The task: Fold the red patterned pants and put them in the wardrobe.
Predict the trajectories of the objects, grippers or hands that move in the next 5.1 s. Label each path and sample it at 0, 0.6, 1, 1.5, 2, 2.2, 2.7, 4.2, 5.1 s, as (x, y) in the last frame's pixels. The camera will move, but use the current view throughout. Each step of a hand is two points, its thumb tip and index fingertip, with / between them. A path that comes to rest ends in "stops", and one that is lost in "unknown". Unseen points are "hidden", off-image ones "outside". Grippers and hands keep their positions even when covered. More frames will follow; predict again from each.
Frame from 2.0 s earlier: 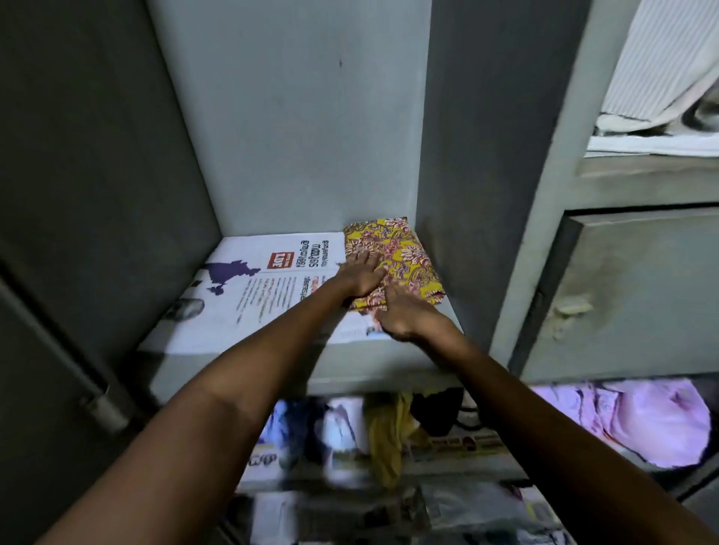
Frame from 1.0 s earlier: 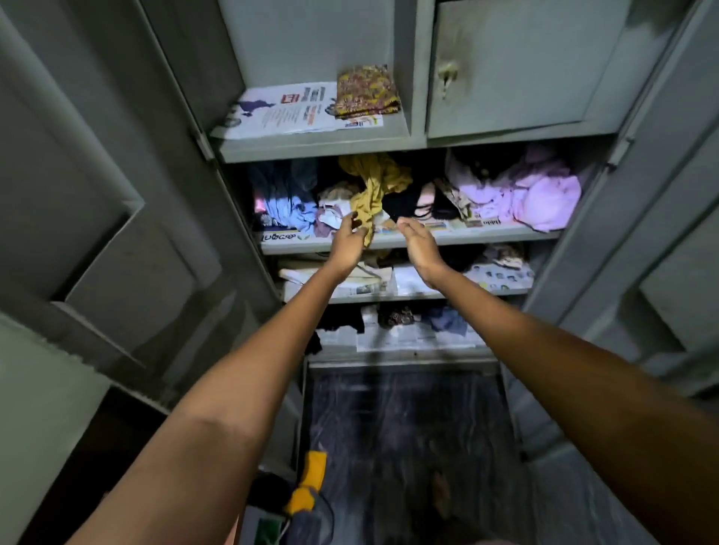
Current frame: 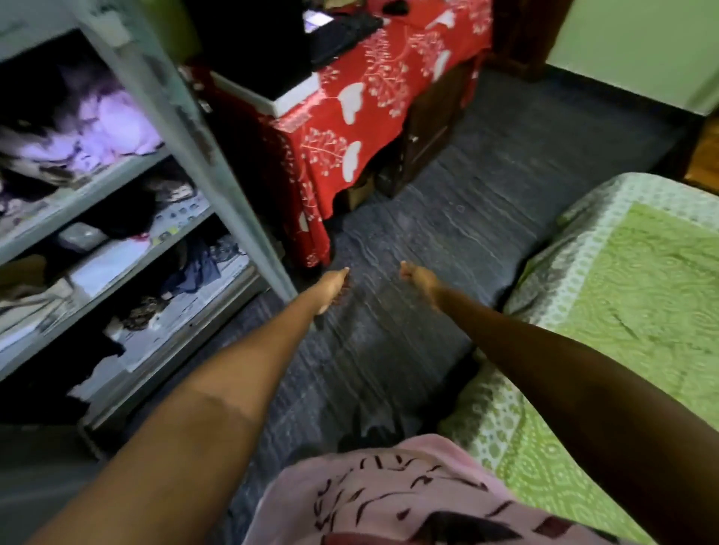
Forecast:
left hand: (347, 270)/(352, 282) (513, 182)/(505, 193) (619, 137)/(607, 145) outside outside outside outside outside outside
right hand: (405, 261)/(402, 273) (570, 212)/(552, 215) (668, 188)/(648, 200) outside outside outside outside outside outside

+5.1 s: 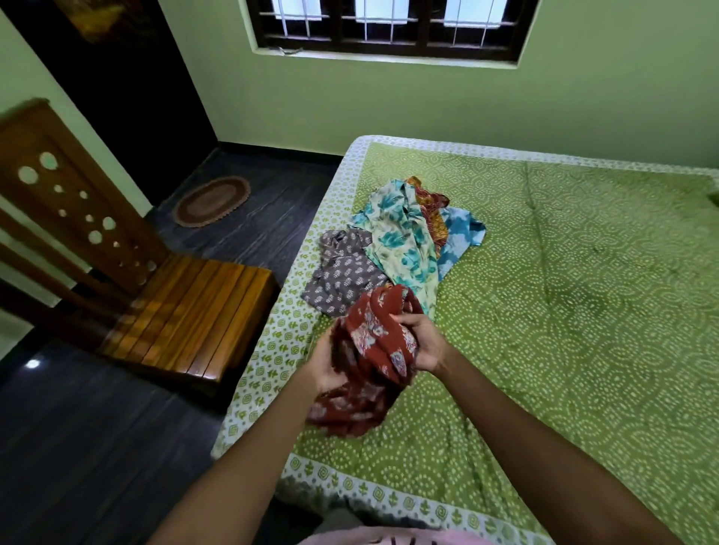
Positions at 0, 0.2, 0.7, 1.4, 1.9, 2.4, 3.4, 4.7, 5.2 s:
red patterned pants: (368, 357) (381, 355) (370, 354) (370, 336) (346, 329) (361, 317) (361, 313) (388, 297) (371, 273)
left hand: (352, 320)/(375, 340) (357, 313)/(377, 324) (379, 288)/(364, 294) (328, 243)/(339, 259) (327, 215)/(369, 223) (283, 239)/(299, 226) (386, 186)/(380, 196) (345, 196)/(343, 190) (357, 143)/(356, 157)
right hand: (380, 317)/(367, 320) (406, 302)/(389, 310) (432, 325)/(441, 318) (413, 263)/(407, 252) (372, 297)/(369, 290) (416, 207)/(414, 230) (408, 260)/(416, 263) (474, 202)/(485, 211) (523, 176)/(520, 173)

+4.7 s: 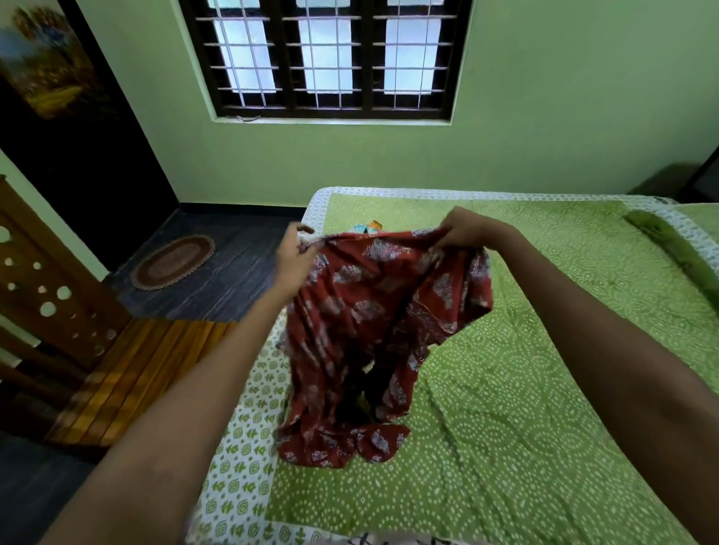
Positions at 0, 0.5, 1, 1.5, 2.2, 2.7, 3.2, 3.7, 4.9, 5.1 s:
red patterned pants: (365, 331) (347, 310) (357, 333) (368, 361) (391, 338) (397, 338) (391, 342) (391, 342) (383, 341) (372, 343)
left hand: (316, 242)/(313, 236) (323, 194)/(323, 207) (336, 204)/(335, 214) (271, 280)/(275, 280) (293, 340)/(307, 327) (310, 340)/(316, 318) (308, 331)/(308, 314) (296, 308)/(298, 302) (264, 229)/(272, 226) (276, 253)/(288, 242)
right hand: (431, 237)/(441, 243) (468, 212)/(466, 210) (370, 300)/(354, 317) (432, 258)/(424, 266) (477, 213)/(469, 217) (480, 210)/(472, 210) (471, 231)/(459, 233) (480, 233)/(465, 239) (494, 294)/(467, 302) (475, 315)/(456, 314)

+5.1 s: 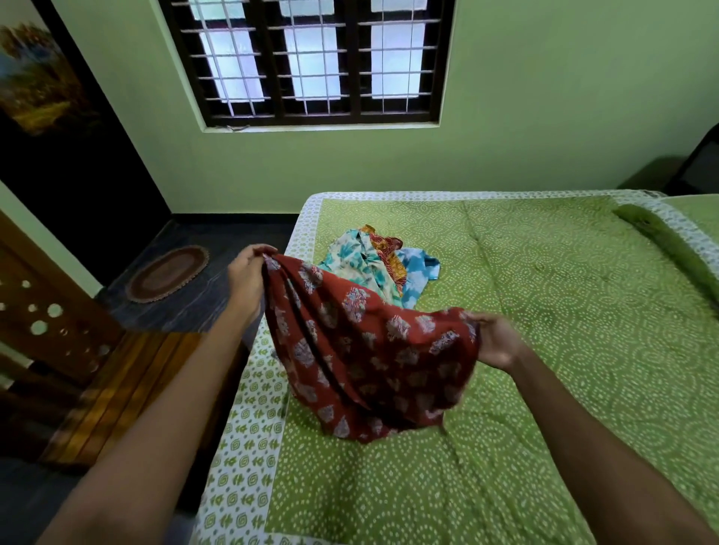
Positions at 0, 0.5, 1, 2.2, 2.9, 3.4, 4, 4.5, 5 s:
red patterned pants: (362, 351) (363, 368) (363, 368) (359, 378) (356, 362) (367, 342) (388, 301) (394, 304) (392, 313)
left hand: (262, 263)/(274, 252) (344, 286)/(363, 288) (337, 284)/(363, 290) (332, 291)/(355, 299) (257, 294)/(262, 288) (242, 263)/(251, 260) (276, 212)/(286, 199) (294, 206)/(302, 198) (302, 220)/(306, 212)
right hand: (463, 318)/(445, 318) (374, 291)/(377, 259) (367, 325)/(374, 329) (357, 323)/(356, 301) (472, 260)/(463, 267) (468, 255)/(469, 261) (516, 231)/(506, 229) (526, 242)/(528, 240) (496, 262)/(489, 260)

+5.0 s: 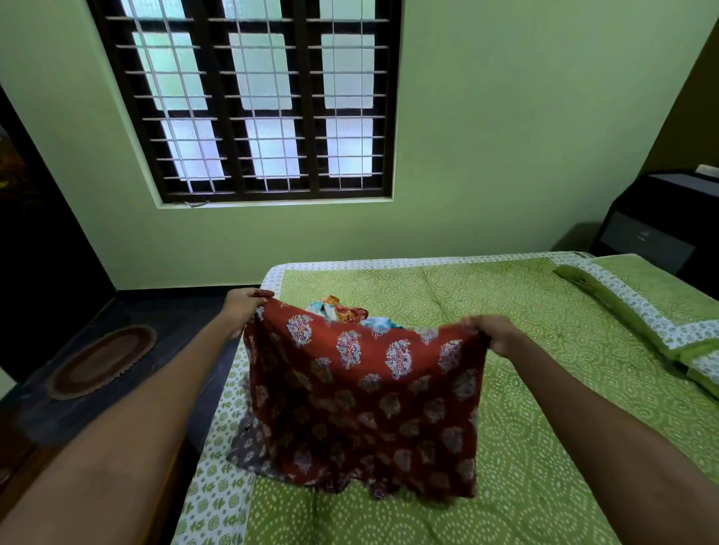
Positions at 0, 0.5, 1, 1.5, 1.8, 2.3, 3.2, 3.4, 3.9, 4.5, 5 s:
red patterned pants: (365, 402) (368, 387) (371, 382) (361, 378) (364, 386) (392, 381) (373, 355) (389, 340) (437, 395) (572, 396) (677, 346)
left hand: (264, 304)/(267, 296) (256, 305)/(265, 295) (261, 300)/(259, 291) (323, 267)/(325, 264) (361, 263)/(367, 262) (375, 260)/(383, 258) (329, 257)/(333, 252) (336, 258)/(341, 243) (402, 285)/(412, 276) (529, 286)/(539, 274) (635, 267)/(637, 262)
right hand: (465, 337)/(458, 336) (481, 302)/(470, 298) (488, 295)/(476, 278) (394, 285)/(388, 283) (377, 267)/(366, 264) (381, 264)/(367, 261) (444, 289)/(449, 287) (463, 275)/(467, 269) (546, 342)/(550, 341) (688, 327)/(689, 317) outside

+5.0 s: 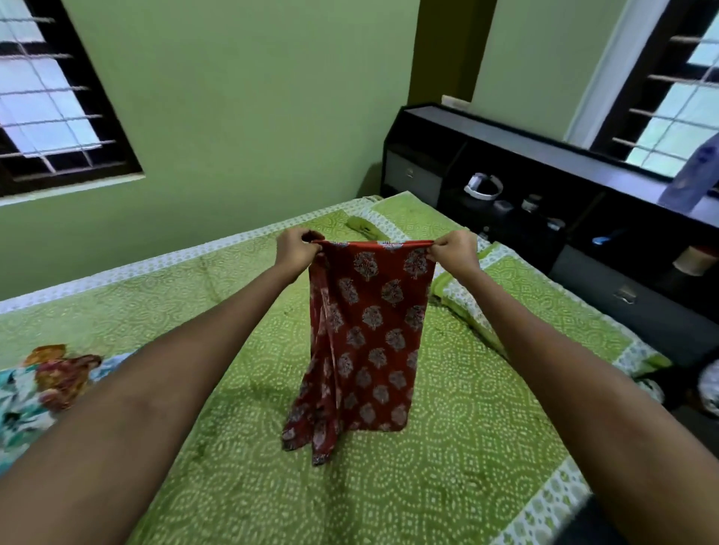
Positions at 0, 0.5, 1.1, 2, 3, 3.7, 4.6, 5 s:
red patterned pants: (362, 337) (409, 271) (386, 416) (388, 444) (375, 457) (380, 448) (381, 453) (375, 458)
left hand: (313, 253)/(317, 245) (371, 233)/(373, 226) (323, 505)/(332, 499) (365, 540)/(361, 510) outside/(364, 515) (346, 449)/(351, 448) (294, 376)/(294, 376) (258, 372)/(260, 373)
right hand: (439, 257)/(437, 265) (478, 245)/(473, 246) (435, 538)/(435, 539) (379, 544)/(386, 515) (386, 544)/(414, 531) (351, 463)/(373, 455) stops

